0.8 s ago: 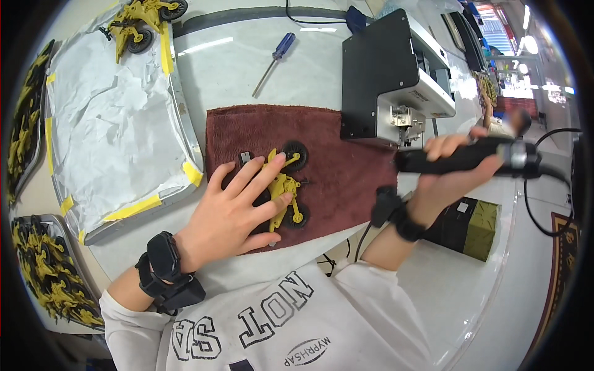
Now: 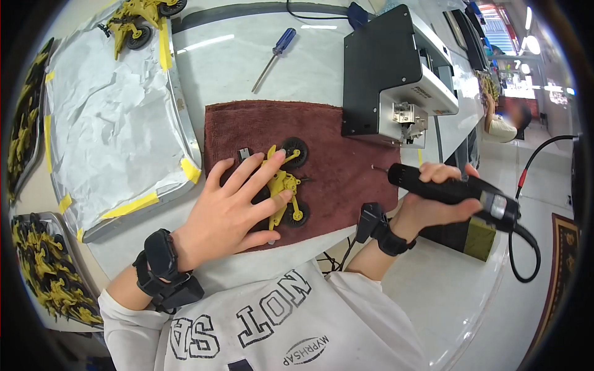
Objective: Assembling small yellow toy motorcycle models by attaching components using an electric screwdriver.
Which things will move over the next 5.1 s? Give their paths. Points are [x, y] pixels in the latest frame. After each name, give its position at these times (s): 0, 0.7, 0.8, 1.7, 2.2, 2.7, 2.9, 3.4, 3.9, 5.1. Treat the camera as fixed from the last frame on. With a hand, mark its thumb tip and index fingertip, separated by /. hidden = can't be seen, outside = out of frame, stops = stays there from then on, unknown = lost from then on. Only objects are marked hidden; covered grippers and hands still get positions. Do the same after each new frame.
black electric screwdriver: [453, 193] [406, 261] [403, 260] [396, 266] [351, 288] [431, 199] [425, 192] [443, 189] [448, 221] [499, 151]
yellow toy motorcycle: [283, 185] [284, 185] [285, 185] [287, 185] [281, 178] [274, 214] [57, 280] hidden hidden hidden
yellow toy motorcycle: [126, 31] [126, 31] [126, 31] [126, 31] [126, 31] [126, 31] [126, 31] [126, 31] [80, 55] [280, 185]
yellow toy motorcycle: [149, 7] [149, 7] [149, 7] [149, 7] [149, 7] [149, 7] [149, 7] [149, 7] [104, 33] [91, 94]
left hand: [276, 236]/[284, 197] [280, 234]/[286, 197] [279, 233]/[287, 197] [277, 235]/[289, 198] [275, 227]/[284, 194] [271, 246]/[281, 212] [101, 305]/[51, 297] unknown
right hand: [485, 219]/[472, 165] [447, 318]/[439, 229] [442, 319]/[432, 231] [412, 331]/[402, 231] [325, 348]/[321, 251] [499, 220]/[483, 194] [485, 196]/[467, 179] [470, 195]/[454, 159] [469, 234]/[458, 193] [525, 148]/[507, 118]

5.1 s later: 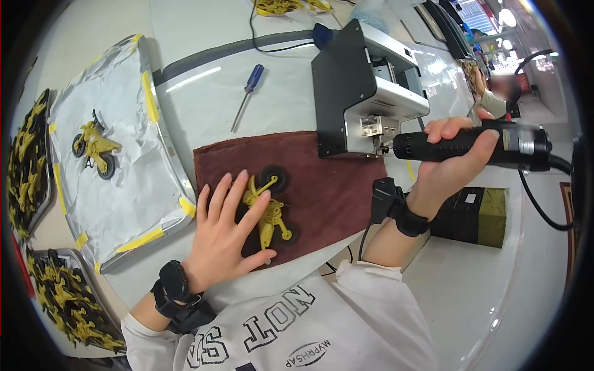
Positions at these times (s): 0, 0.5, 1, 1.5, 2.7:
black electric screwdriver: [471, 146] [426, 261] [342, 294] [321, 308] [439, 231]
left hand: [274, 253]/[265, 197] [273, 252]/[272, 199] [268, 251]/[271, 200] [271, 248]/[272, 200] [278, 263]/[271, 211]
right hand: [498, 135]/[478, 108] [467, 309]/[468, 224] [351, 351]/[347, 275] [302, 349]/[298, 276] [495, 261]/[480, 189]

